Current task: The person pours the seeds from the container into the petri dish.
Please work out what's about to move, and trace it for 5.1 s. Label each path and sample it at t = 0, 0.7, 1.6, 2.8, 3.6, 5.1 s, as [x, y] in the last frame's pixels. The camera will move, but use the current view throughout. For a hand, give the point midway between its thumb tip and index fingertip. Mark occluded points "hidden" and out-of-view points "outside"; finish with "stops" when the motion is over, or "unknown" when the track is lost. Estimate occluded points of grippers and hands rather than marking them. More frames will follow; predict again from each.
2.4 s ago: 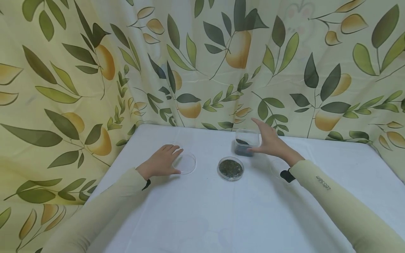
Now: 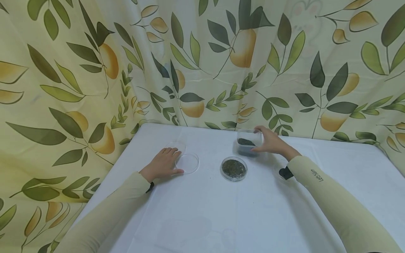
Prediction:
clear plastic seed container: [249, 143] [245, 141] [240, 139] [224, 139] [210, 138] [198, 139]
right hand: [260, 139] [256, 136] [250, 137] [232, 136] [220, 135] [207, 137]

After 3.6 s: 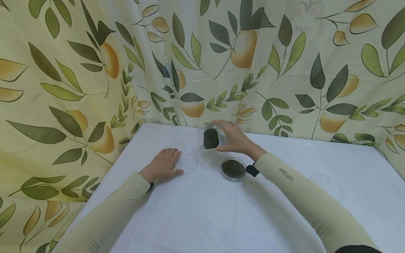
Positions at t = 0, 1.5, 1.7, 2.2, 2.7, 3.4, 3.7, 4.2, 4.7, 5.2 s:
clear plastic seed container: [211, 138] [198, 139] [198, 139] [197, 139] [196, 140] [196, 142] stops
right hand: [220, 136] [207, 138] [207, 138] [206, 139] [205, 139] [204, 141] stops

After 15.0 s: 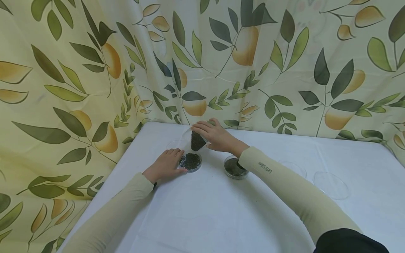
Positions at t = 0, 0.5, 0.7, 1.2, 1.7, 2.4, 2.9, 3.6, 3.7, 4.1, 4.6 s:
clear plastic seed container: [196, 140] [198, 142] [198, 142] [195, 142] [191, 142] [193, 142] [196, 143] [206, 139] [209, 139] [221, 135] [232, 137]
right hand: [206, 137] [208, 140] [208, 141] [205, 140] [202, 140] [203, 140] [206, 141] [218, 136] [220, 136] [232, 134] [243, 134]

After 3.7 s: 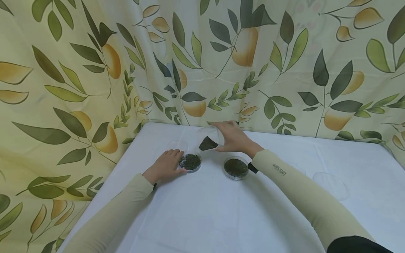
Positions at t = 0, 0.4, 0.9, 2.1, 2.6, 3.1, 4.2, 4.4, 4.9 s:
clear plastic seed container: [209, 139] [221, 136] [232, 138] [241, 140] stops
right hand: [220, 136] [231, 134] [242, 135] [253, 136] [255, 135] [247, 132] [202, 154] [201, 158] [201, 160]

